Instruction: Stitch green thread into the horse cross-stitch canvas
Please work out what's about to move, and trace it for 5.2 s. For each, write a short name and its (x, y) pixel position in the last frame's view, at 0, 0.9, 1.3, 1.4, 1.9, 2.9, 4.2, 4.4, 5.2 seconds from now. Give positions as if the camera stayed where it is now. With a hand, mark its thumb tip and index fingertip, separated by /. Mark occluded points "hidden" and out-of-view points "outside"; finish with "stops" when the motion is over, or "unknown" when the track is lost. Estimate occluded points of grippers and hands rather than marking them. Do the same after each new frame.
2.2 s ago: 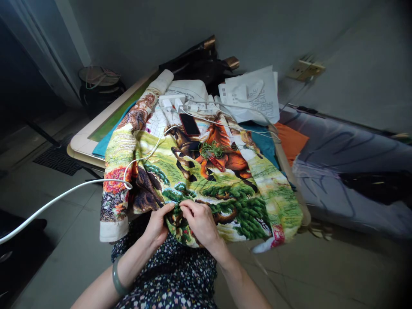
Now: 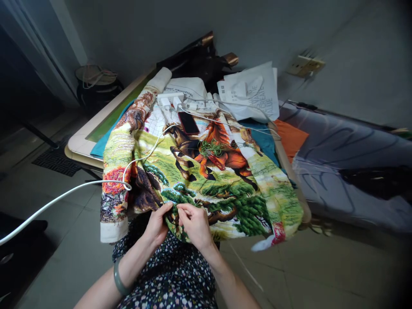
right hand: (180, 208)/(173, 210) (175, 209)/(174, 212) (176, 209)/(174, 212) (177, 208)/(174, 212) (179, 202)/(179, 200) unknown

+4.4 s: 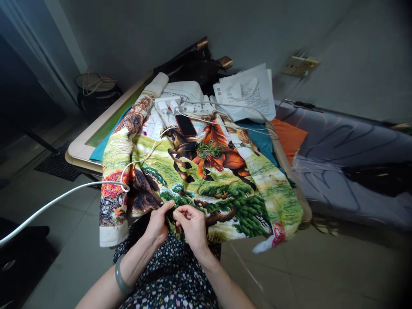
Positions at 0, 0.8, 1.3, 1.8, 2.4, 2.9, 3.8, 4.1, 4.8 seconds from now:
needle with green thread: (173, 211) (173, 210) (181, 204) (292, 190) (177, 206) stops
right hand: (175, 211)/(174, 213) (175, 207)/(176, 211) (189, 191)/(188, 196) (329, 189)/(335, 200) (181, 208)/(175, 208) (180, 206)/(174, 208) (182, 207)/(176, 209) (179, 204)/(176, 206) unknown

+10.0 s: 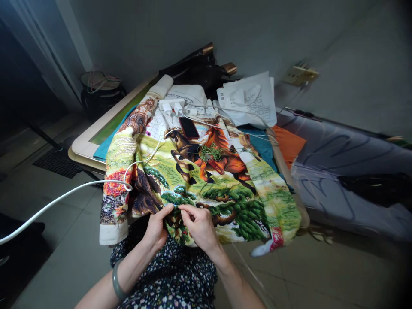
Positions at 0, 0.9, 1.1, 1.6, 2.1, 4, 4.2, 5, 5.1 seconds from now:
needle with green thread: (177, 207) (178, 205) (177, 206) (178, 206) (178, 207) hidden (222, 216) (178, 207) (177, 207)

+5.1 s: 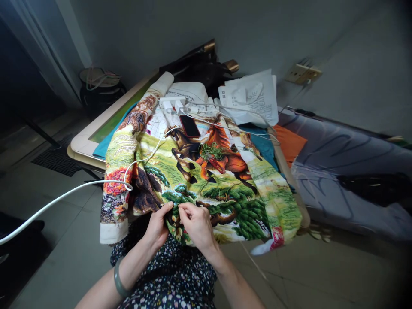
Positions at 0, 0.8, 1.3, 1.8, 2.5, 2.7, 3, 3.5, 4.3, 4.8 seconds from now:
needle with green thread: (178, 206) (173, 210) (174, 210) (174, 210) (179, 202) (179, 201) (186, 202) (183, 203) (178, 206) (177, 205)
right hand: (181, 207)/(175, 211) (177, 209)/(173, 214) (179, 209)/(174, 214) (177, 209)/(174, 214) (180, 201)/(180, 197) (181, 197)/(179, 198) (193, 190)/(192, 196) (311, 183)/(300, 185) (184, 208)/(175, 206) (182, 208)/(174, 206)

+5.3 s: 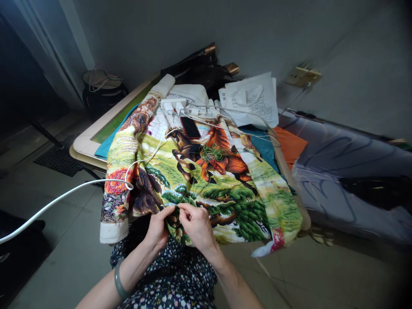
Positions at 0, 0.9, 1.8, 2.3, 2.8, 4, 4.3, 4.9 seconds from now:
needle with green thread: (178, 205) (178, 207) (178, 206) (188, 197) (271, 213) (179, 206) (177, 208) (172, 211)
right hand: (182, 209)/(173, 207) (182, 208)/(176, 209) (182, 207)/(176, 208) (203, 197)/(196, 203) (290, 205)/(282, 208) (183, 209)/(175, 210) (179, 209)/(175, 212) (175, 210)/(173, 214)

